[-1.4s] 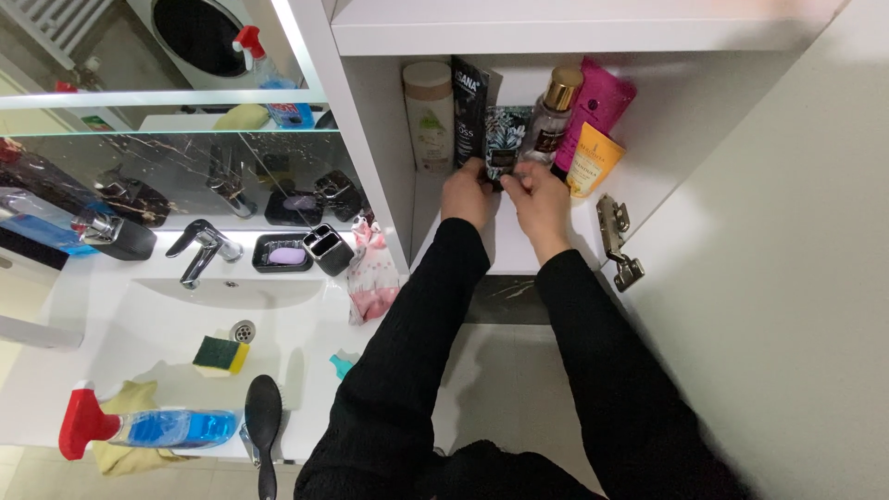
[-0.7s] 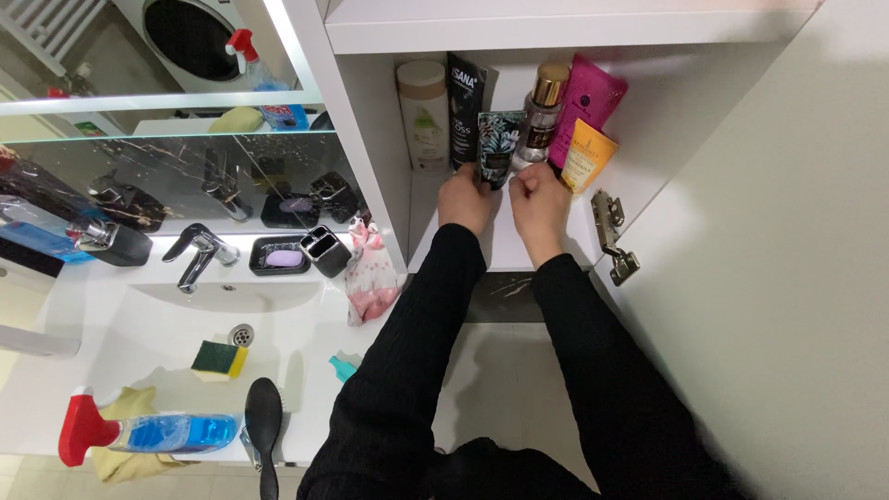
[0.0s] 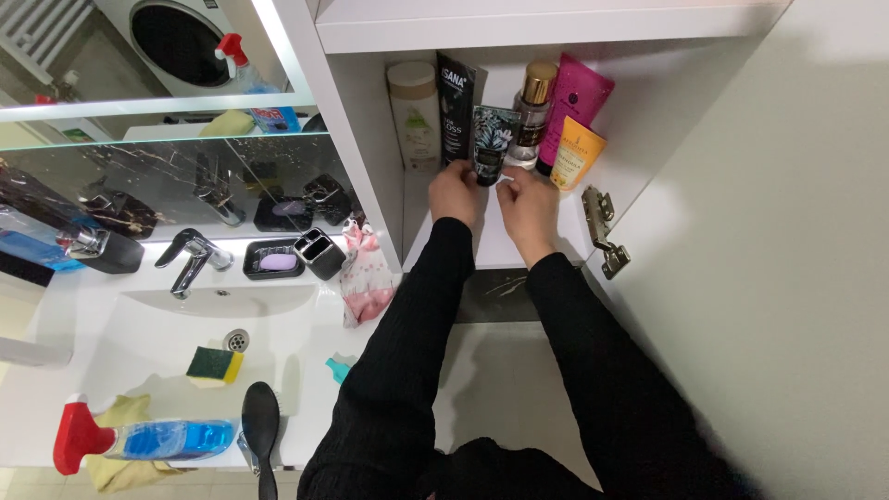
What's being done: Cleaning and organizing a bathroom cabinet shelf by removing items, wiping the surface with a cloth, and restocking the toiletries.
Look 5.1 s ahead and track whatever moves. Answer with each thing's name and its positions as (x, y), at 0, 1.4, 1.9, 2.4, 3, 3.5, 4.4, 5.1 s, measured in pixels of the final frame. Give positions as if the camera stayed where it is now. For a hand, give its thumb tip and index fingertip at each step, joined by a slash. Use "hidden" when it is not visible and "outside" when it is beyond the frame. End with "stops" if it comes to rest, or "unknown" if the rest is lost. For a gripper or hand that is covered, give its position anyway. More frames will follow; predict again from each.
black floral tube: (492, 143) (496, 140) (498, 125) (498, 125) (498, 129) (496, 139) (486, 138) (486, 138)
orange tube: (575, 153) (574, 133) (479, 158) (472, 152) (474, 151) (430, 155) (424, 147) (422, 148)
tall black Isana tube: (456, 106) (456, 106) (456, 106) (456, 106) (456, 106) (456, 106) (456, 106) (448, 144)
left hand: (470, 171)/(467, 164) (480, 190)/(475, 165) (463, 192)/(459, 176) (463, 194)/(457, 169) (486, 182)/(454, 156) (439, 182)/(415, 171) (437, 205)/(414, 172) (441, 212)/(428, 176)
right hand: (500, 183)/(502, 173) (572, 153)/(585, 137) (479, 148)/(489, 147) (470, 180)/(488, 170) (502, 172)/(508, 169) (480, 190)/(483, 179) (451, 167)/(451, 152) (445, 99)/(448, 116)

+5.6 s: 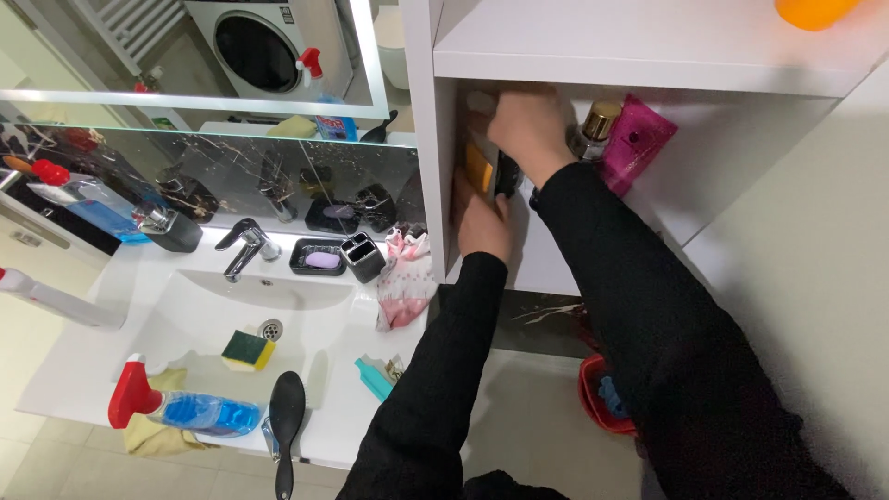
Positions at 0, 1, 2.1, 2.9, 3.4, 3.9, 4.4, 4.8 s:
orange tube: (479, 169) (523, 179) (529, 159) (529, 163) stops
tall black Isana tube: (508, 167) (508, 142) (512, 134) stops
beige shampoo bottle: (478, 117) (478, 117) (478, 117) (478, 117) (478, 117) (482, 135) stops
left hand: (496, 194)/(466, 179) (522, 213)/(510, 191) (511, 199)/(514, 188) (530, 197)/(515, 182) (527, 204)/(510, 196) (494, 184)/(486, 192) (489, 198)/(490, 207) (511, 234)/(505, 233)
right hand: (503, 119)/(510, 127) (513, 96)/(529, 117) (533, 184)/(540, 184) (547, 205)/(567, 200) (547, 207)/(570, 197) (578, 202)/(588, 198) (586, 203)/(603, 195) (587, 211)/(595, 212)

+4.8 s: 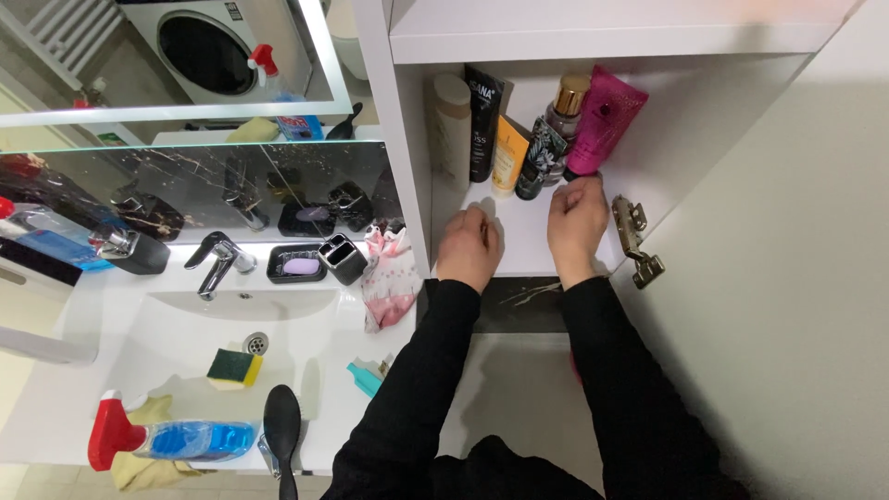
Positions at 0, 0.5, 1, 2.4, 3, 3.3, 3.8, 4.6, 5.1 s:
black floral tube: (539, 157) (539, 157) (539, 157) (539, 157) (539, 157) (539, 157) (522, 147) (526, 151) (527, 159)
pink tube: (604, 121) (591, 116) (572, 181) (587, 197) (561, 143) (564, 134) (562, 133) (569, 117) (564, 122)
clear bottle with gold cap: (564, 115) (564, 115) (564, 115) (589, 134) (597, 125) stops
left hand: (488, 226)/(482, 225) (491, 226)/(485, 229) (561, 233)/(538, 198) (563, 225)/(556, 204) (544, 224)/(540, 186) (542, 222)/(533, 188) (537, 225)/(531, 189) (520, 222)/(505, 182) (522, 220)/(502, 184)
right hand: (561, 194)/(570, 195) (624, 106)/(618, 93) (606, 148)/(611, 156) (599, 148)/(613, 117) (578, 125)/(571, 99) (552, 173)/(595, 142) (547, 182)/(564, 176) (532, 147)/(547, 123) (552, 134)/(553, 137)

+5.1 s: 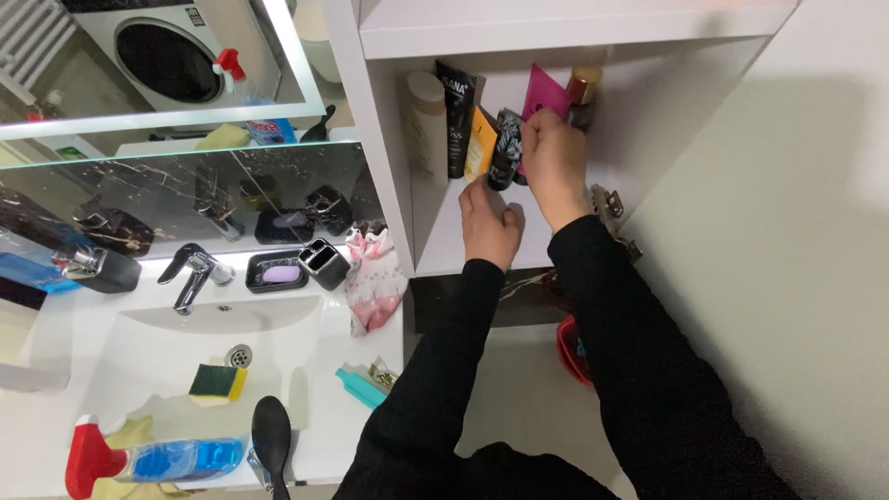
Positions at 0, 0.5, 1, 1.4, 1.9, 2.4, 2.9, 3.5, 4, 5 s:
teal comb: (361, 387) (361, 387) (361, 387) (361, 387) (361, 387) (367, 400) (384, 370) (456, 181) (444, 192) (445, 212)
gold eyelash curler: (382, 375) (382, 375) (382, 375) (382, 375) (366, 396) (377, 395) (429, 367) (557, 247) (562, 197) (568, 206)
left hand: (504, 212)/(482, 176) (501, 207)/(479, 174) (495, 218)/(476, 186) (466, 373)/(453, 351) (390, 495)/(381, 482) (366, 395)/(369, 379) (396, 394)/(372, 374) (455, 211)/(436, 185) (465, 221)/(436, 186) (479, 280)/(455, 244)
right hand: (530, 122)/(531, 125) (519, 149)/(532, 127) (518, 191)/(535, 179) (468, 317)/(467, 314) (392, 391)/(392, 390) (389, 405)/(396, 383) (440, 397)/(446, 373) (552, 274)/(566, 255) (558, 217)/(571, 205) (562, 232)/(562, 220)

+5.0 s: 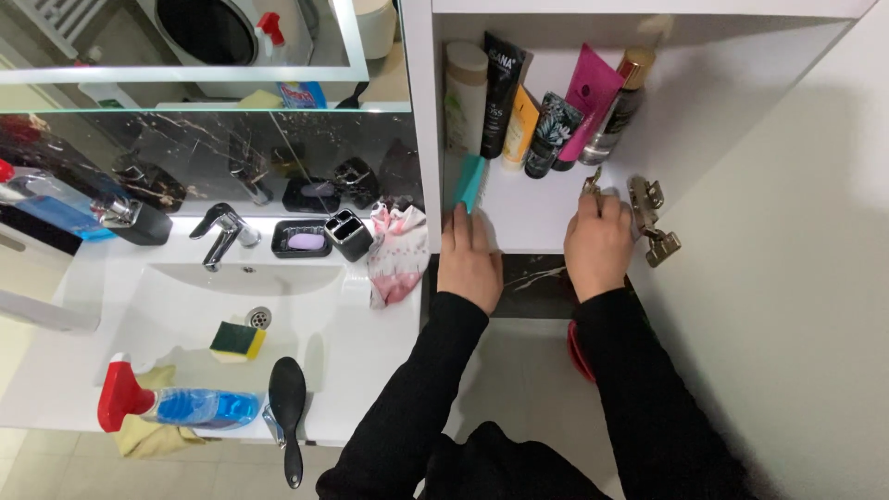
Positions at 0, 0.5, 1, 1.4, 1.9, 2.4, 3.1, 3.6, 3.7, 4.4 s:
gold eyelash curler: (593, 185) outside outside outside hidden hidden hidden hidden hidden hidden
black hairbrush: (288, 408) (288, 408) (288, 408) (288, 408) (286, 404) (305, 388) (512, 240) (530, 181) stops
left hand: (497, 253)/(476, 216) (512, 308)/(497, 267) (485, 317)/(468, 274) (460, 334)/(437, 290) (316, 448)/(283, 442) (332, 432)/(338, 438) (457, 401)/(455, 388) (451, 400)/(451, 386) (438, 404)/(441, 390) (281, 410)/(254, 412)
right hand: (584, 212)/(586, 200) outside outside outside (416, 352)/(407, 354) (369, 403)/(367, 398) (531, 278)/(539, 248) (552, 202)/(554, 178) (548, 201)/(550, 177) (529, 265)/(521, 261)

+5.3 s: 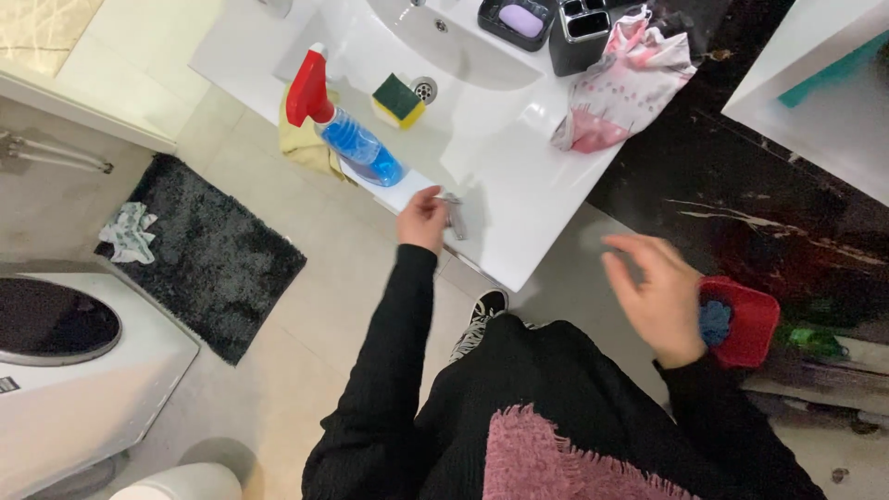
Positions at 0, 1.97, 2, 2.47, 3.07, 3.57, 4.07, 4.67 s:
silver metal clip: (453, 214) outside outside outside outside hidden hidden hidden
left hand: (445, 207)/(442, 193) (650, 318)/(655, 317) (656, 324)/(661, 323) (665, 380)/(671, 378) (650, 345)/(703, 314) (577, 252)/(596, 222) (525, 272)/(554, 242) (435, 260)/(435, 238)
right hand: (608, 255)/(605, 241) outside outside outside (648, 355)/(661, 311) (690, 191)/(704, 176) (666, 174)/(673, 147) (592, 138)/(588, 123)

